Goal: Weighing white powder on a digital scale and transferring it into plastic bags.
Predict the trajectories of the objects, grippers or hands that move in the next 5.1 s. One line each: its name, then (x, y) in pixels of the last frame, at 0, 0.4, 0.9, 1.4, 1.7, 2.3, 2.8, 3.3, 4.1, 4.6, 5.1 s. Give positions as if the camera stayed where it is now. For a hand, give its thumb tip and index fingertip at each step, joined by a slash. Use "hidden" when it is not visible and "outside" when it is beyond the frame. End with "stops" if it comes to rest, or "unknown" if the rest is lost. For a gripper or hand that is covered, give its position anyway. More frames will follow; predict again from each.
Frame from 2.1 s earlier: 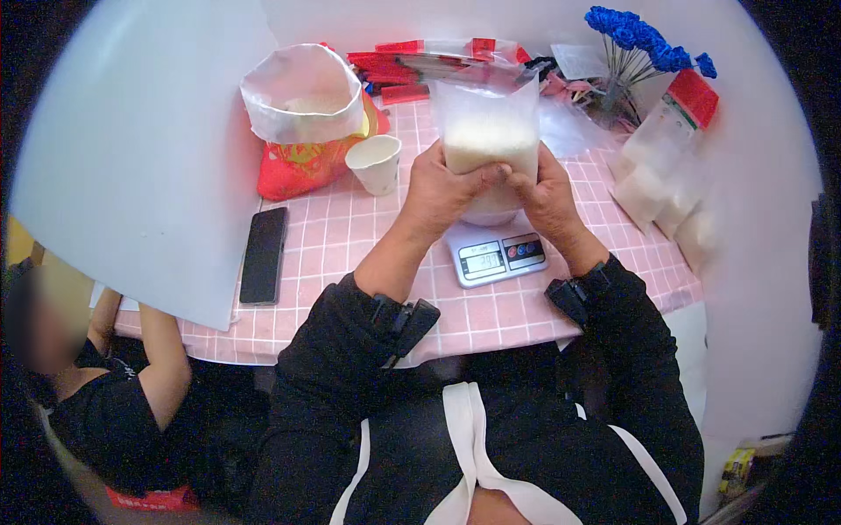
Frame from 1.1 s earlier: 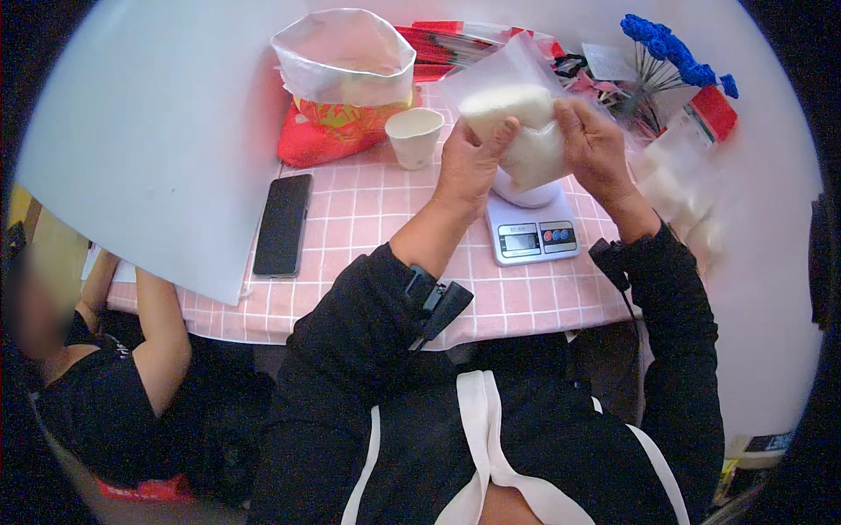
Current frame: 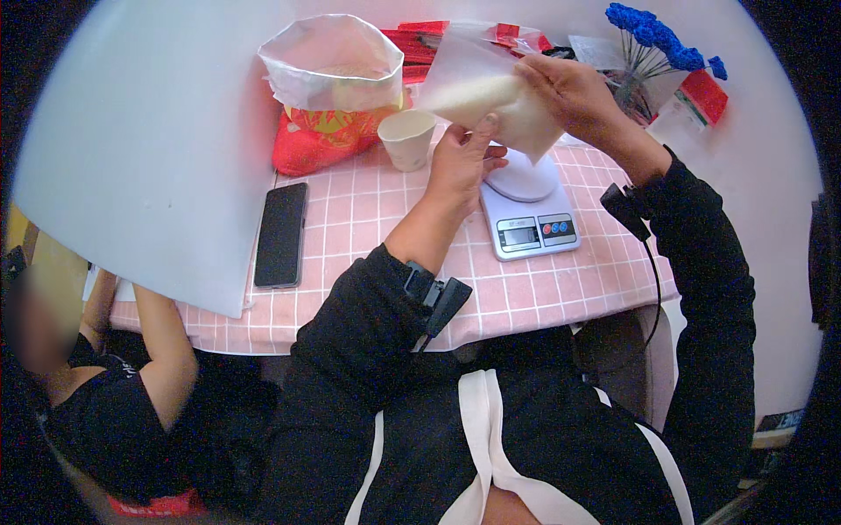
clear plastic bag of white grains: (491, 94) (490, 95) (489, 94) (489, 93) (487, 93) (489, 93) (528, 94) (522, 122) stops
left hand: (493, 115)/(488, 122) (494, 115)/(489, 120) (489, 116)/(487, 116) (487, 115)/(488, 114) (484, 112)/(489, 112) (475, 111)/(480, 115) (536, 148)/(509, 115) (516, 166)/(500, 113) (513, 141)/(474, 100) (516, 145)/(483, 102) (462, 99)/(444, 83)
right hand: (521, 73)/(524, 76) (517, 72)/(518, 71) (507, 64)/(507, 59) (502, 61)/(503, 58) (501, 59)/(505, 57) (516, 70)/(511, 75) (573, 97)/(547, 94) (549, 147)/(534, 123) (596, 118)/(556, 114) (566, 135)/(557, 115) (561, 133)/(553, 117)

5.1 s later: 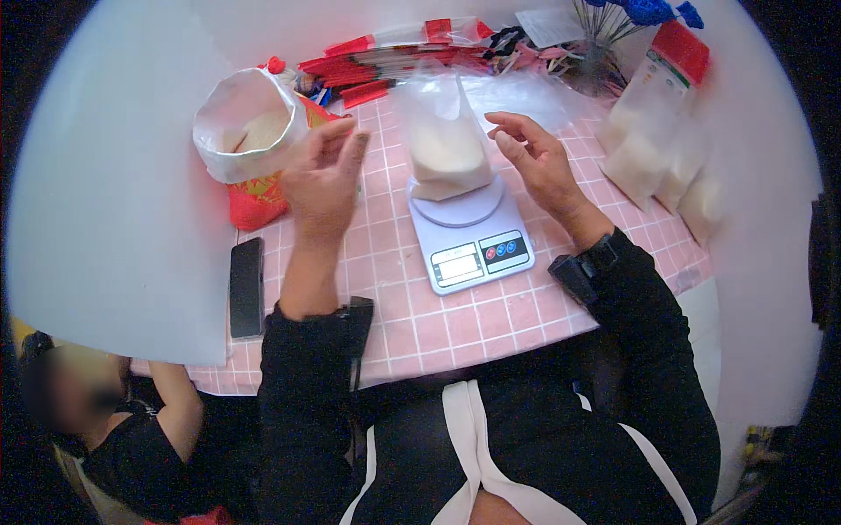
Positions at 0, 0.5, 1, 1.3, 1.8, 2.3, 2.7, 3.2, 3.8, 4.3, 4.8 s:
white paper cup with green print: (344, 179) (352, 180) (385, 195) (411, 213) (447, 227) (427, 226) (341, 153) (357, 75) (362, 62) stops
left hand: (367, 136)/(352, 119) (350, 193)/(343, 182) (356, 213)/(351, 206) (406, 255)/(409, 247) (443, 263)/(353, 151) (472, 280)/(449, 213) (384, 195)/(369, 148) (368, 111)/(355, 86) (367, 97)/(347, 73) (371, 93)/(350, 67) (365, 92)/(351, 62)
right hand: (498, 138)/(489, 119) (509, 129)/(494, 118) (457, 276)/(441, 207) (435, 299)/(422, 224) (444, 308)/(424, 226) (444, 294)/(441, 246) (466, 217)/(488, 216) (496, 149)/(497, 174) (496, 146)/(493, 175) (496, 145)/(492, 174) (489, 150)/(490, 175)

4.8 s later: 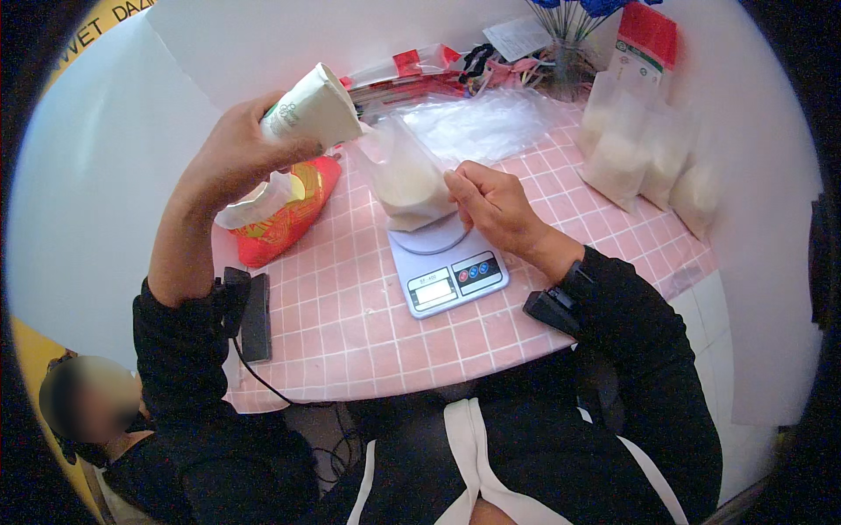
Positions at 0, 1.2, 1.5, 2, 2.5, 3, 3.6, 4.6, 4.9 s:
white paper cup with green print: (313, 115) (318, 204) (315, 209) (322, 211) (325, 213) (335, 215) (344, 216) (331, 232) (331, 232)
left hand: (318, 147)/(310, 117) (335, 228)/(337, 184) (334, 232)/(334, 192) (338, 230)/(338, 194) (345, 230)/(341, 194) (363, 232)/(353, 204) (366, 233)/(358, 208) (291, 211)/(287, 208) (384, 211)/(348, 176)
right hand: (449, 178)/(458, 201) (492, 134)/(473, 147) (494, 136)/(472, 150) (490, 139)/(467, 159) (484, 144)/(464, 162) (481, 144)/(463, 163) (482, 145)/(465, 163) (449, 179)/(449, 159) (439, 227)/(440, 167)

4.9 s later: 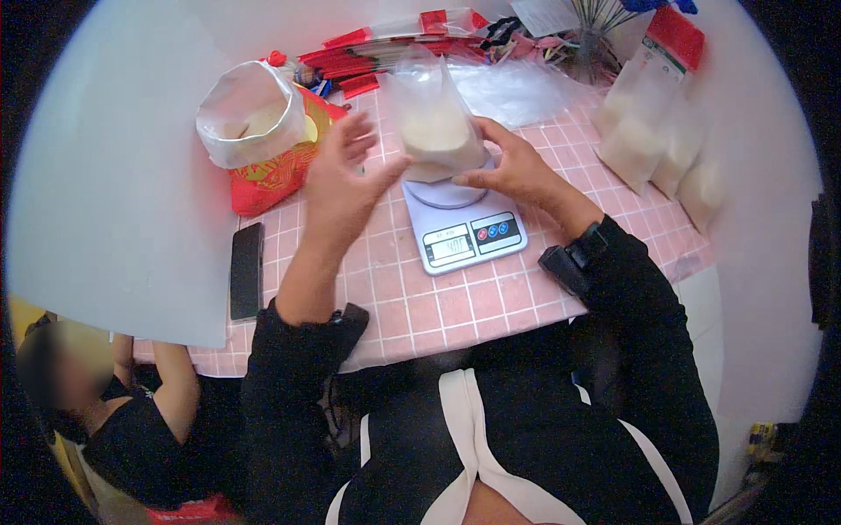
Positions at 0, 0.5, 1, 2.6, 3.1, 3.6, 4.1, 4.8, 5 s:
clear plastic bag of white grains: (432, 123) (440, 119) (441, 128) (416, 133) (408, 134) (403, 134) (403, 136) (414, 132) (418, 113)
left hand: (405, 159)/(368, 121) (454, 166)/(432, 121) (459, 169)/(441, 130) (415, 155)/(418, 129) (406, 151)/(418, 131) (399, 149)/(416, 130) (397, 146)/(414, 126) (412, 150)/(413, 125) (448, 170)/(449, 139)
right hand: (457, 182)/(461, 124) (463, 181)/(467, 131) (474, 167)/(468, 134) (448, 107)/(458, 103) (426, 101)/(447, 101) (409, 99)/(431, 92) (412, 94)/(436, 88) (454, 101)/(458, 109) (481, 102)/(469, 111)

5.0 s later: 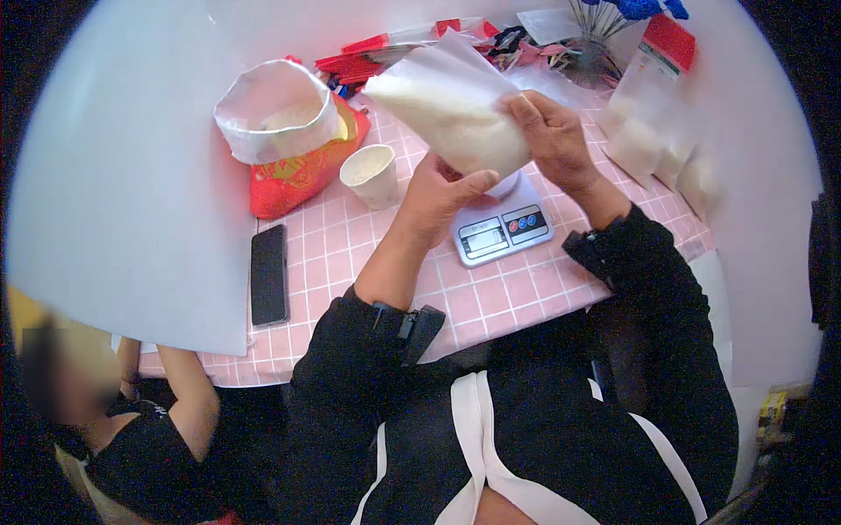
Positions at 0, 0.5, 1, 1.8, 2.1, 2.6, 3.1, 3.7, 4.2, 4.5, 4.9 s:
clear plastic bag of white grains: (453, 110) (459, 109) (464, 122) (468, 129) stops
white paper cup with green print: (371, 176) (371, 176) (371, 176) (371, 176) (371, 176) (371, 176) (378, 183) (464, 208) (396, 144) (380, 66) (395, 55)
left hand: (486, 163)/(479, 136) (463, 159)/(449, 124) (477, 168)/(446, 121) (477, 158)/(432, 110) (435, 127)/(401, 95) (325, 136)/(324, 131) (357, 192)/(354, 183) (453, 245)/(443, 172) (425, 196)/(406, 146) (393, 107)/(371, 70) (399, 82)/(379, 74)
right hand: (511, 101)/(497, 110) (498, 114)/(489, 112) (504, 129)/(496, 115) (523, 110)/(500, 111) (522, 109)/(499, 110) (527, 106)/(500, 107) (517, 140)/(523, 111) (498, 251)/(506, 232) (531, 147)/(533, 101) (523, 112)/(519, 95) (521, 112)/(517, 97)

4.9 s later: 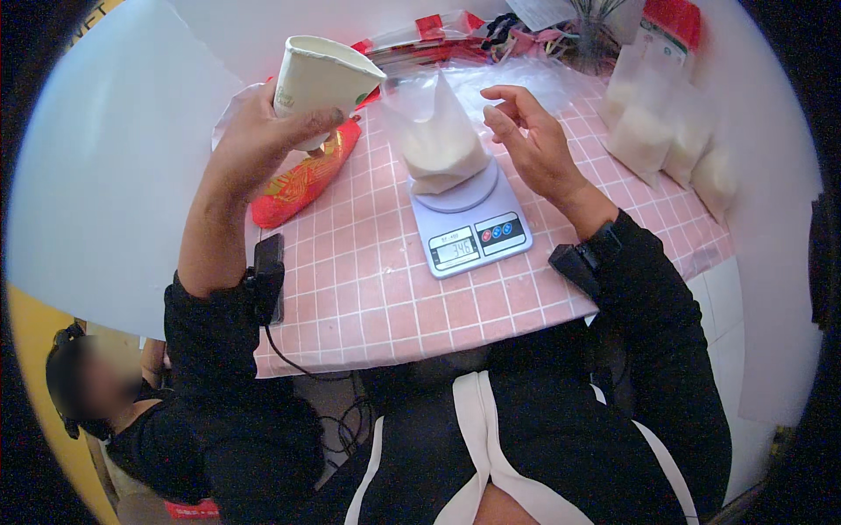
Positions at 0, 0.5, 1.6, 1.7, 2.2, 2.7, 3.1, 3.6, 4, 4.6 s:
white paper cup with green print: (323, 87) (345, 76) (315, 134) (319, 152) (335, 173) (322, 166) (309, 104) (352, 64) (356, 66) (360, 68)
left hand: (335, 111)/(330, 98) (350, 106)/(334, 88) (318, 140)/(327, 112) (327, 164)/(336, 129) (353, 185)/(357, 157) (345, 181)/(349, 150) (323, 124)/(320, 96) (337, 95)/(323, 72) (343, 95)/(327, 70) (353, 97)/(336, 70)
right hand: (489, 114)/(490, 97) (484, 117)/(484, 102) (487, 113)/(484, 102) (488, 111)/(483, 105) stops

